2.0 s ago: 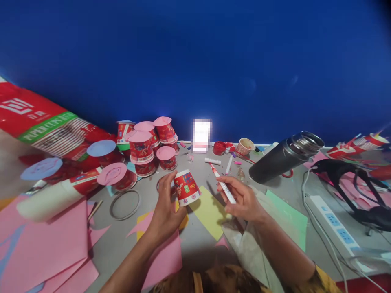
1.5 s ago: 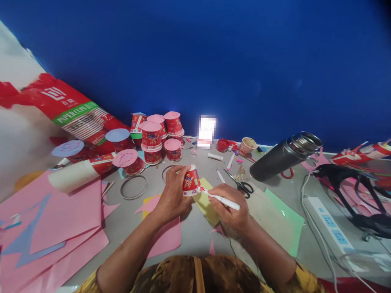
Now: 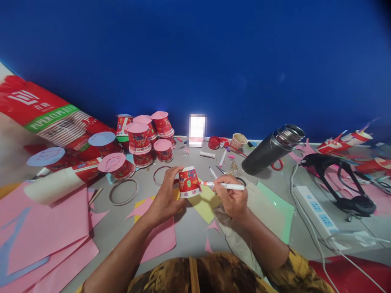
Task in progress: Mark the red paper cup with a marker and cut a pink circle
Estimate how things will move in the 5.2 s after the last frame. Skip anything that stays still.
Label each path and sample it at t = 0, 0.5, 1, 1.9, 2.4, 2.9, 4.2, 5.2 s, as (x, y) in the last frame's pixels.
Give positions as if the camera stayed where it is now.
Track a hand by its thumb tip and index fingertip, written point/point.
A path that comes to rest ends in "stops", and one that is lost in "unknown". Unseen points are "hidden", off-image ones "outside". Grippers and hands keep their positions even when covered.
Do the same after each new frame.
white marker with red tip: (224, 186) (221, 185) (217, 188) (214, 185) (206, 192) (215, 183) (215, 191) (219, 190)
left hand: (184, 195)/(185, 169) (184, 196)/(187, 170) (184, 195)/(191, 173) (189, 195)/(188, 170) (191, 194)/(182, 167) (191, 193)/(183, 168) (191, 192)/(187, 171) (187, 194)/(188, 171)
right hand: (215, 184)/(212, 187) (215, 183)/(211, 189) (209, 188)/(204, 187) (210, 187)/(204, 185) (201, 194)/(197, 193) (210, 186)/(208, 184) (208, 190)/(204, 191) (212, 189)/(208, 191)

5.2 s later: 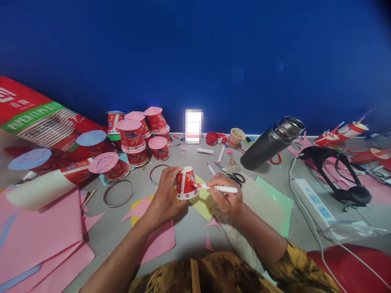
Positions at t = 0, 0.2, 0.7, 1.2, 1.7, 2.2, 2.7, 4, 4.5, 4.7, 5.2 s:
white marker with red tip: (218, 188) (214, 190) (222, 186) (226, 181) (228, 177) (218, 180) (213, 183) (218, 186) (216, 189) (222, 183) (218, 188)
left hand: (185, 193)/(185, 169) (184, 194)/(186, 170) (184, 196)/(189, 170) (184, 198)/(188, 169) (185, 200)/(186, 170) (189, 193)/(180, 166) (192, 197)/(181, 166) (182, 191)/(182, 167) (182, 193)/(183, 168) (181, 193)/(184, 169) (182, 197)/(190, 173)
right hand: (211, 187)/(207, 189) (208, 190)/(204, 192) (215, 185)/(210, 187) (222, 180)/(216, 181) (223, 176)/(219, 176) (211, 184)/(207, 182) (207, 187)/(204, 187) (211, 185)/(204, 185) (209, 186)/(205, 190) (217, 181)/(213, 184) (210, 186)/(206, 186)

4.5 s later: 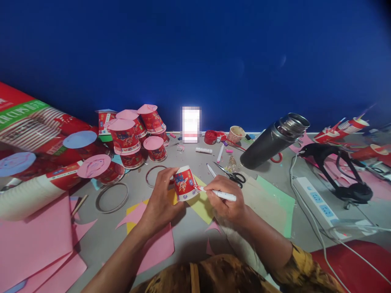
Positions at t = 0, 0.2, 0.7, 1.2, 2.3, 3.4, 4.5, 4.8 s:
red patterned paper cup: (185, 183) (187, 185) (191, 189) (192, 190) (189, 187) stops
white marker with red tip: (216, 193) (222, 186) (219, 192) (222, 187) (221, 194) (209, 188) (214, 193) (217, 191)
left hand: (180, 196)/(181, 171) (179, 197)/(182, 171) (181, 200)/(188, 175) (180, 204)/(188, 175) (181, 202)/(185, 173) (191, 199)/(177, 168) (183, 199)/(188, 175) (184, 200)/(189, 175)
right hand: (209, 190)/(205, 194) (217, 184)/(213, 187) (210, 190)/(206, 190) (214, 185)/(211, 188) (213, 193)/(209, 196) (204, 193)/(199, 195) (208, 193)/(203, 193) (213, 189)/(207, 192)

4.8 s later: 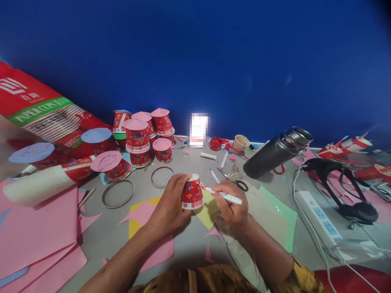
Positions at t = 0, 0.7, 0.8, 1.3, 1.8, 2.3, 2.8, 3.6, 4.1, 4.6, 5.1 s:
red patterned paper cup: (192, 191) (195, 192) (195, 191) (192, 184) (196, 182) (204, 171) (199, 170) (190, 173) (192, 172) (197, 177) (191, 174)
white marker with red tip: (222, 195) (229, 187) (231, 183) (218, 183) (221, 181) (228, 176) (224, 177) (218, 179) (218, 179) (219, 182) (222, 179)
left hand: (187, 202)/(194, 177) (189, 205)/(194, 177) (192, 204)/(191, 175) (192, 196)/(182, 170) (194, 199)/(183, 169) (197, 194)/(184, 164) (194, 181)/(191, 155) (189, 185)/(184, 159) (192, 186)/(183, 162) (198, 190)/(188, 168) (183, 169)/(192, 171)
right hand: (217, 193)/(212, 194) (224, 186)/(220, 186) (227, 184)/(223, 180) (210, 188)/(209, 187) (215, 183)/(212, 184) (221, 175)/(220, 177) (216, 179)/(216, 177) (214, 181)/(212, 179) (213, 182)/(210, 180) (211, 183)/(211, 189) (216, 181)/(213, 180)

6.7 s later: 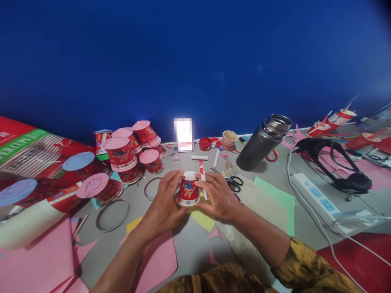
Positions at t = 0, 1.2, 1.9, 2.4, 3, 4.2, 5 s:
red patterned paper cup: (189, 189) (190, 194) (183, 192) (183, 193) (184, 192) (179, 188) (187, 197)
white marker with red tip: (203, 179) (203, 178) (209, 204) (207, 206) (215, 196) (216, 185) (207, 183)
left hand: (186, 202)/(185, 173) (186, 208)/(187, 176) (181, 203)/(179, 177) (179, 207)/(180, 178) (179, 208)/(178, 179) (180, 201)/(170, 175) (183, 214)/(187, 185)
right hand: (194, 203)/(192, 185) (194, 216)/(193, 177) (201, 208)/(195, 204) (198, 208)/(195, 207) (208, 196)/(205, 200) (214, 184)/(212, 187) (195, 215)/(199, 177)

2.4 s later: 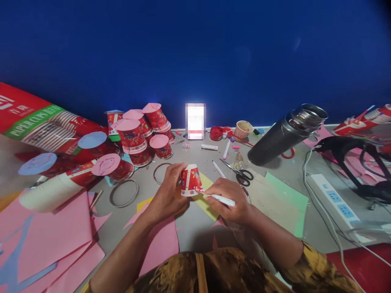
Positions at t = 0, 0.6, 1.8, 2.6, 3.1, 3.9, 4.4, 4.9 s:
red patterned paper cup: (191, 181) (191, 179) (188, 175) (195, 185) (201, 170) (194, 179) stops
white marker with red tip: (216, 197) (226, 188) (227, 177) (216, 174) (222, 161) (230, 171) (226, 179) (228, 178)
left hand: (186, 193)/(189, 166) (186, 194)/(187, 166) (188, 188)/(179, 161) (191, 201)/(195, 174) (192, 193)/(188, 159) (192, 193)/(188, 164) (188, 193)/(191, 165) (188, 194)/(192, 167)
right hand: (207, 198)/(204, 197) (217, 187)/(214, 190) (225, 176)/(222, 179) (202, 203)/(209, 166) (204, 187)/(214, 159) (231, 175)/(220, 165) (219, 178)/(218, 181) (221, 176)/(220, 180)

